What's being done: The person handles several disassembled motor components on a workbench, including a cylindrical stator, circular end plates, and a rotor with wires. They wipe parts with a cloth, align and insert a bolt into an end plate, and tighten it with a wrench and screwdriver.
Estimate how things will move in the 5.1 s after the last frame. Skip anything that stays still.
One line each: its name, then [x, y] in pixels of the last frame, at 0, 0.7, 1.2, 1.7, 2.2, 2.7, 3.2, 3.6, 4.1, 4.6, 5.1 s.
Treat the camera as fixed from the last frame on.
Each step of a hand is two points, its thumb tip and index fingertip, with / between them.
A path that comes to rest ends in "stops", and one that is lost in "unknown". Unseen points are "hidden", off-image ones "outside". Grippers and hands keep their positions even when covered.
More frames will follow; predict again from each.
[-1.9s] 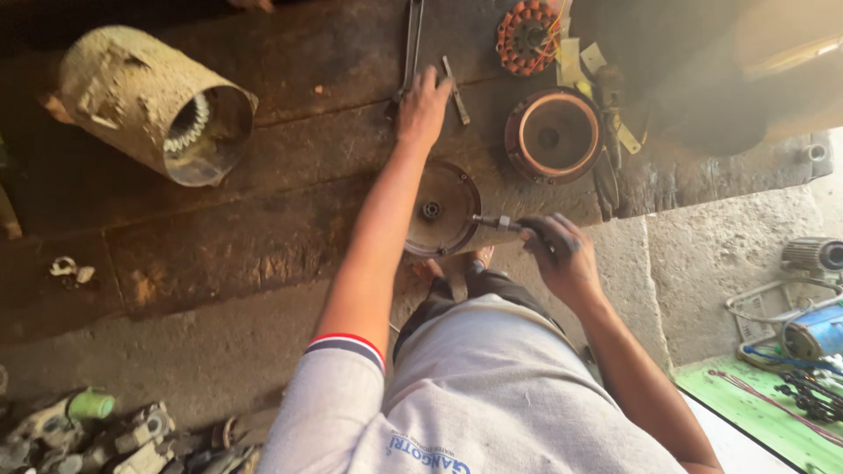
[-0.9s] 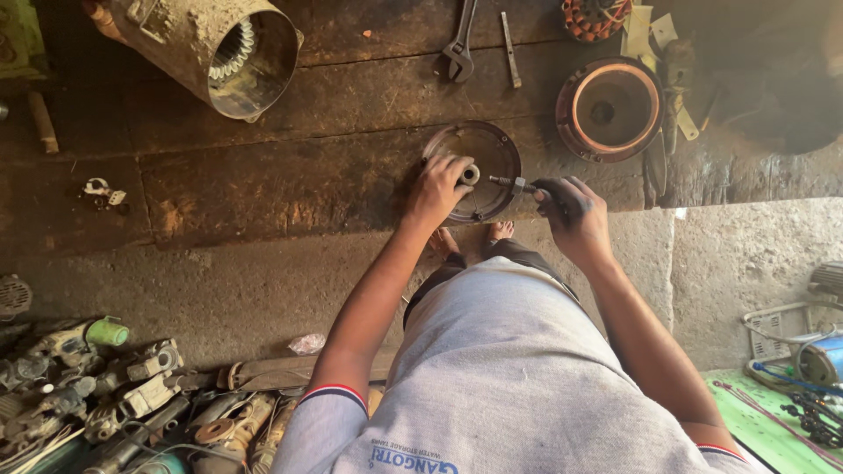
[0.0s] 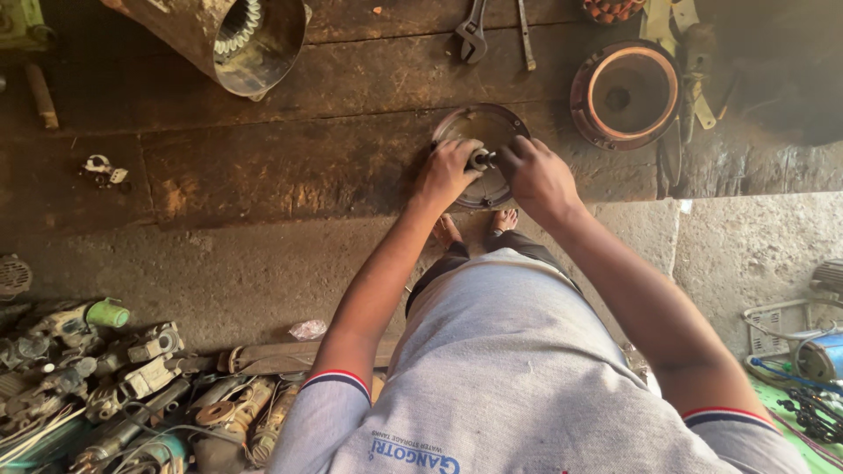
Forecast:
thin steel rod with cross hole: [524, 32] [524, 32] [524, 32] [524, 32] [524, 32] [524, 32] [539, 98] [522, 116] [503, 135] [487, 152] [489, 147]
left hand: [478, 174]/[478, 144] [479, 172]/[481, 143] [487, 172]/[483, 141] [481, 155]/[489, 141] [488, 169]/[481, 134] [489, 163]/[487, 146] stops
right hand: [500, 160]/[502, 152] [482, 160]/[482, 154] [504, 152]/[496, 143] [498, 132]/[484, 125] [486, 154]/[487, 144] [516, 85]/[522, 65] [558, 112]/[562, 92] [527, 151]/[516, 134] [490, 152]/[499, 149] [532, 104]/[524, 108] [502, 113]/[494, 120]

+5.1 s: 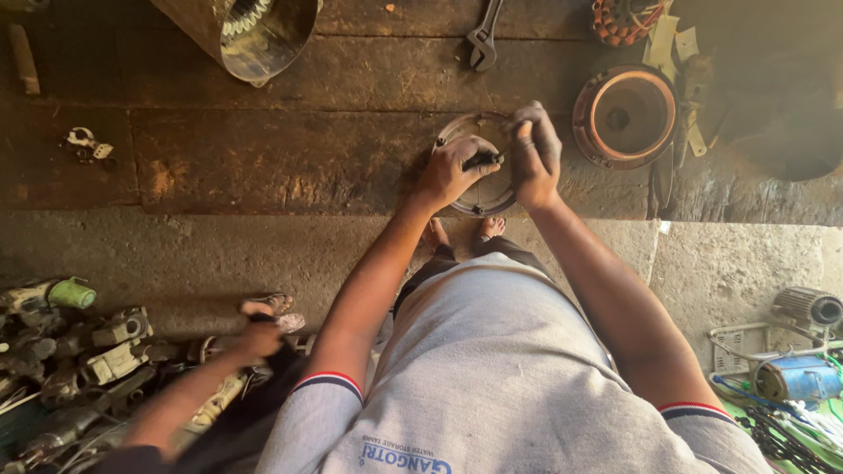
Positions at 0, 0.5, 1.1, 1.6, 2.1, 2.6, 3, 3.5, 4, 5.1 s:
right hand: [517, 127]/[508, 133] [516, 169]/[496, 131] [500, 169]/[486, 132] [492, 131]/[506, 67] [451, 127]/[452, 83] [497, 164]/[500, 148] [504, 166]/[494, 149] [502, 166]/[496, 154] [504, 163]/[494, 150] [497, 166]/[498, 157]

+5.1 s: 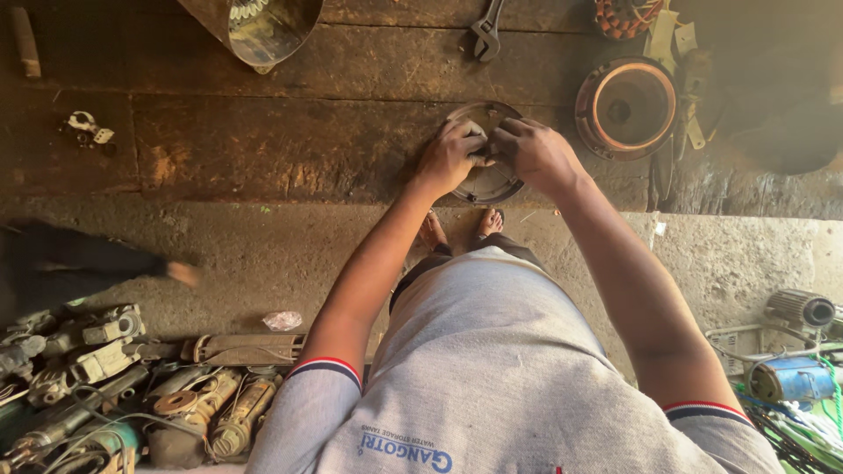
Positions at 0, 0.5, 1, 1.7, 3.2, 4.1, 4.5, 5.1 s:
adjustable wrench: [490, 20] [490, 20] [490, 20] [490, 20] outside [614, 192] [590, 170] [522, 147]
left hand: [486, 161]/[487, 140] [489, 164]/[483, 134] [486, 160]/[491, 146] [496, 162]/[486, 146] [495, 173]/[478, 139] [597, 157]/[584, 122] [572, 145]/[542, 112] [505, 133]/[493, 106]
right hand: [495, 151]/[495, 142] [499, 152]/[500, 138] [510, 151]/[492, 145] [505, 160]/[496, 146] [517, 4]/outside [606, 154]/[572, 164] [590, 190]/[581, 200] [530, 169]/[524, 186]

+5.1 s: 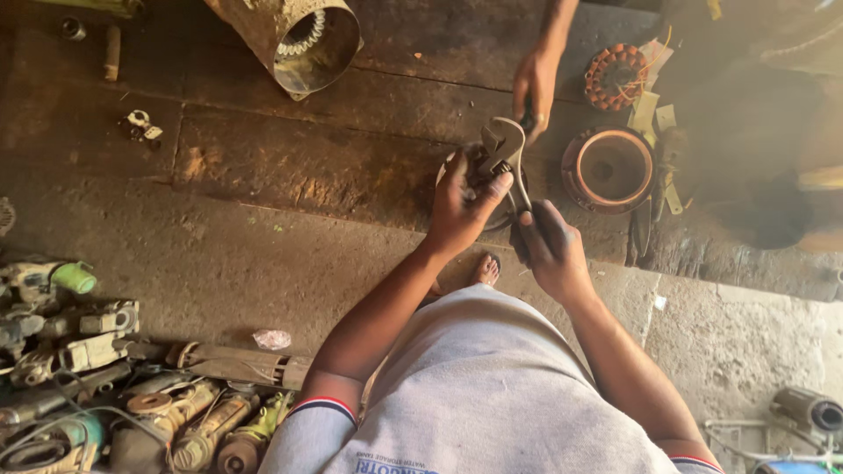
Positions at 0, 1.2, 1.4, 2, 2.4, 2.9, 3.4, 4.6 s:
adjustable wrench: [519, 191] [519, 190] [516, 187] [522, 179] [533, 155] [537, 158] [536, 169] [521, 194]
left hand: [506, 178]/[498, 156] [505, 181]/[504, 159] [506, 169]/[513, 161] [510, 168]/[506, 145] [519, 135]/[518, 117] [537, 143]/[527, 119] [532, 150]/[520, 130] [511, 175]/[506, 160]
right hand: [526, 212]/[520, 226] [524, 215]/[516, 224] [520, 215]/[513, 223] [521, 207]/[512, 213] [533, 182]/[523, 187] [530, 190]/[518, 196] [526, 199]/[514, 201] [517, 220]/[511, 217]

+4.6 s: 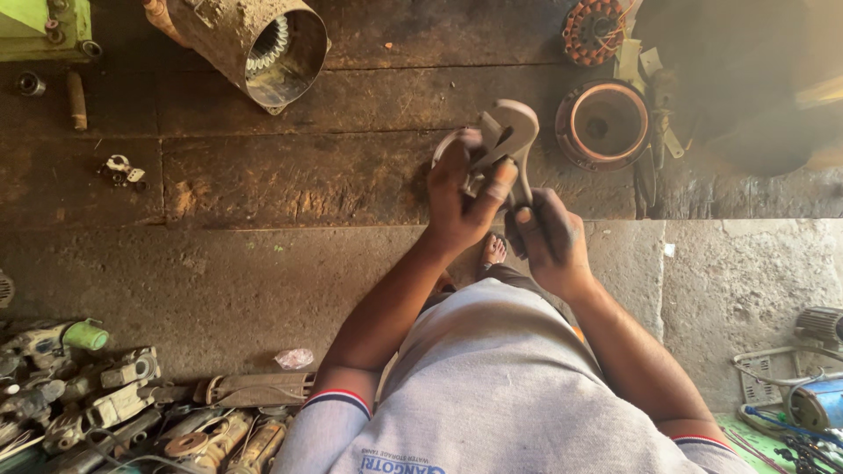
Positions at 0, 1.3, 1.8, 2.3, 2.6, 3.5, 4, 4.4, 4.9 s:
adjustable wrench: [519, 184] [517, 180] [544, 162] [581, 163] [597, 156] [610, 151] [620, 155] [621, 158] [628, 156]
left hand: [504, 167]/[497, 151] [510, 161]/[498, 127] [552, 124]/[533, 105] [553, 151]/[578, 88] [576, 150]/[580, 92] [615, 119]/[598, 115] [629, 142]/[610, 128] [627, 139]/[608, 123] [637, 143]/[613, 128]
right hand: [520, 210]/[513, 208] [521, 206]/[515, 202] [537, 193]/[523, 184] [580, 192]/[561, 200] [594, 181]/[582, 191] [613, 177]/[598, 181] [618, 182]/[602, 186] stops

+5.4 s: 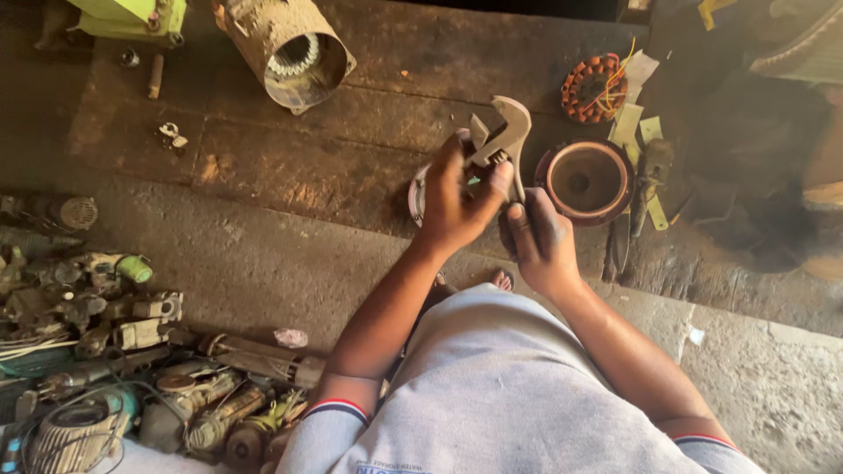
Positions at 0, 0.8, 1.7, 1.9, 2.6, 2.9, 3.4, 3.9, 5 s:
round dark metal end plate: [452, 196] [452, 196] [452, 196] [452, 196] [452, 196] [452, 196] [462, 187] [461, 188] [467, 178]
thin steel rod with cross hole: hidden [443, 164] [443, 164] [443, 164] [443, 164] [443, 164] [454, 163] [460, 166] [445, 161]
adjustable wrench: [512, 180] [480, 225] [469, 232] [474, 233] [464, 228] [450, 234] [451, 229] [432, 218] [429, 216]
left hand: [500, 169]/[489, 156] [468, 209]/[470, 213] [462, 205]/[466, 207] [466, 203]/[458, 206] [460, 220]/[456, 217] [452, 240]/[443, 216] [453, 249]/[445, 213] [433, 242]/[432, 199] [427, 224]/[435, 196]
right hand: [513, 208]/[507, 213] [482, 232]/[484, 247] [463, 231]/[460, 244] [466, 229]/[464, 243] [463, 229]/[458, 233] [455, 236]/[454, 238] [464, 199]/[478, 197] [482, 158]/[494, 160] [449, 214]/[446, 199]

